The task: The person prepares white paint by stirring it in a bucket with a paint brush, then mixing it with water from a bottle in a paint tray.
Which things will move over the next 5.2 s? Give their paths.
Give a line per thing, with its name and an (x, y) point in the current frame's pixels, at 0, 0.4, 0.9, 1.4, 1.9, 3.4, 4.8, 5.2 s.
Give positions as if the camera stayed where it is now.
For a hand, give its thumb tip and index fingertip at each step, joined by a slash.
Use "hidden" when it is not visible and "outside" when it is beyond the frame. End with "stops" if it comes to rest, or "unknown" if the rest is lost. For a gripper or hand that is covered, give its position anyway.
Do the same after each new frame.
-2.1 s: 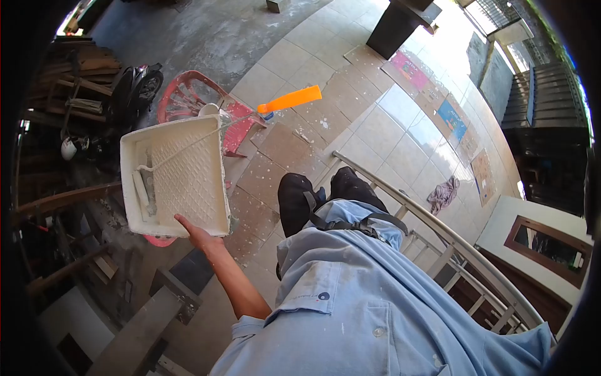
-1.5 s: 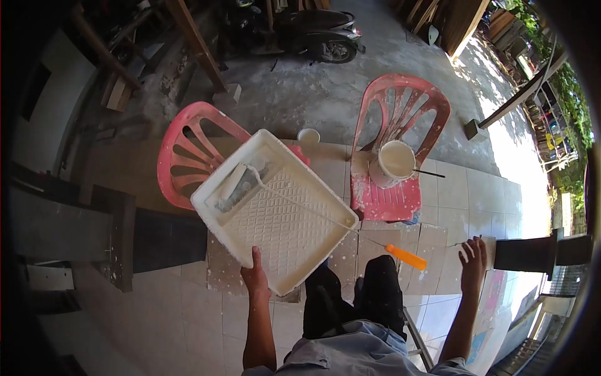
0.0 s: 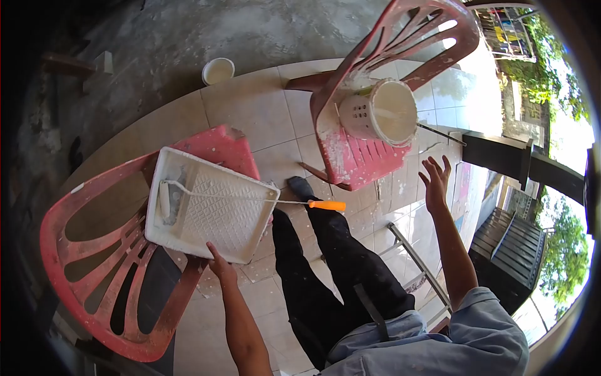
white paint tray: (211, 207) (198, 200) stops
paint roller with orange handle: (246, 198) (234, 199) stops
dark paint stirring stick: (423, 126) (419, 120) (442, 109) (434, 110) (436, 95) (415, 126) (408, 127) (410, 112)
left hand: (206, 244)/(211, 247) (232, 231)/(215, 235) (326, 143)/(299, 127) (355, 163)/(344, 163) (531, 265)/(541, 266) (541, 288)/(546, 289) (538, 290)/(536, 296) (421, 94)/(401, 84)
right hand: (429, 163)/(442, 156) (465, 122)/(462, 130) (487, 97)/(472, 115) (467, 88)/(454, 105) (472, 84)/(466, 102) (445, 100)/(441, 122) (431, 97)/(431, 119) (444, 91)/(437, 109)

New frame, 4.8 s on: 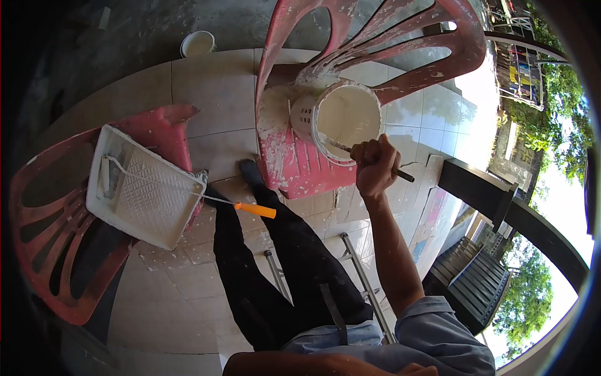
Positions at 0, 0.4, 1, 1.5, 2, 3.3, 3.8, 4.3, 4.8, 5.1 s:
dark paint stirring stick: (364, 156) (383, 140) (391, 158) (395, 156) (402, 165) (395, 137) (463, 157) (429, 157) (450, 151) (428, 146)
left hand: outside (330, 140)/(312, 122) outside outside outside outside outside stops
right hand: (390, 132)/(383, 157) (413, 127)/(397, 146) (406, 135)/(388, 159) (411, 135)/(394, 155) (421, 150)/(405, 167) (419, 127)/(403, 141) (501, 169)/(472, 170) (464, 167)/(428, 168) (481, 147)/(452, 157) (453, 141)/(425, 154)

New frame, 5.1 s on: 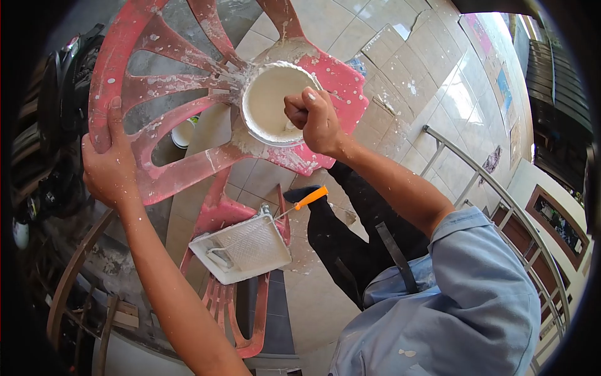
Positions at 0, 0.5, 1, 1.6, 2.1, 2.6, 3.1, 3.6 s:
dark paint stirring stick: (295, 118) (325, 117) (318, 113) (322, 112) (306, 106) (301, 105) (326, 98) (288, 85)
right hand: (312, 76)/(314, 112) (373, 81)/(349, 118) (379, 85)/(350, 118) (381, 90)/(351, 116) (360, 91)/(340, 117) (334, 85)/(320, 111) (383, 80)/(360, 107) (331, 44)/(312, 72)

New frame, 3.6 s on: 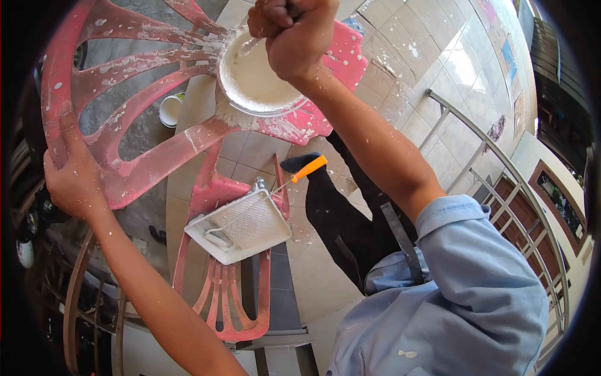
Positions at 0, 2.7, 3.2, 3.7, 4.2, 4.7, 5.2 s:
dark paint stirring stick: (258, 38) hidden hidden (260, 124) (261, 131) (272, 113) (272, 138)

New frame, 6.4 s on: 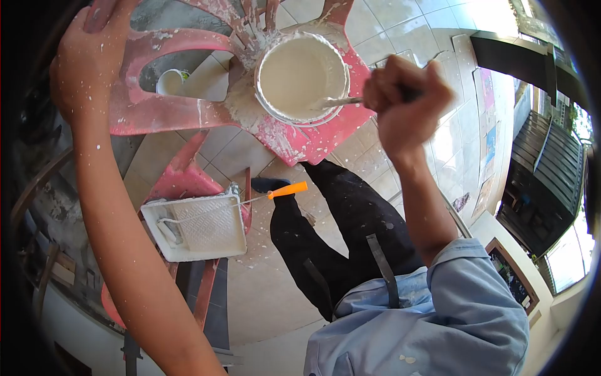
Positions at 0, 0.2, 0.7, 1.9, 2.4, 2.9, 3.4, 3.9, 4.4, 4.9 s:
dark paint stirring stick: (362, 100) (405, 94) (386, 89) (388, 104) (419, 105) (399, 100) (416, 103) (406, 100) (384, 104) (348, 98)
right hand: (440, 56)/(403, 95) (489, 55)/(444, 85) (464, 57)/(431, 80) (454, 99)/(427, 116) (483, 99)/(459, 121) (442, 90)/(416, 119) (469, 91)/(437, 125) (468, 101)/(440, 129) (422, 84)/(391, 117) (384, 66)/(368, 112)

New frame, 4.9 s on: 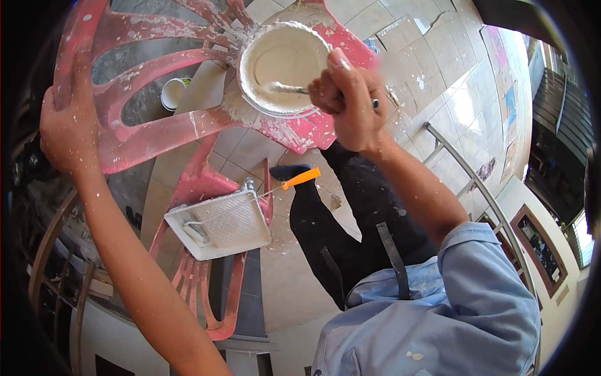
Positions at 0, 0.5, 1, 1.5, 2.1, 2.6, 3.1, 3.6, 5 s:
dark paint stirring stick: (310, 91) (298, 102) (285, 98) (289, 68) (280, 57) (295, 92) (287, 111) (299, 100) (308, 111)
left hand: (89, 55)/(57, 87) (84, 58)/(56, 83) (77, 61)/(50, 99) (80, 61)/(57, 97) (91, 63)/(59, 82) (86, 59)/(54, 85) unknown
right hand: (340, 46)/(340, 101) (316, 35)/(336, 88) (272, 35)/(314, 83) (291, 4)/(320, 54) outside/(317, 47) (326, 51)/(318, 93) (307, 52)/(317, 101) (326, 31)/(318, 86) (340, 61)/(336, 111)

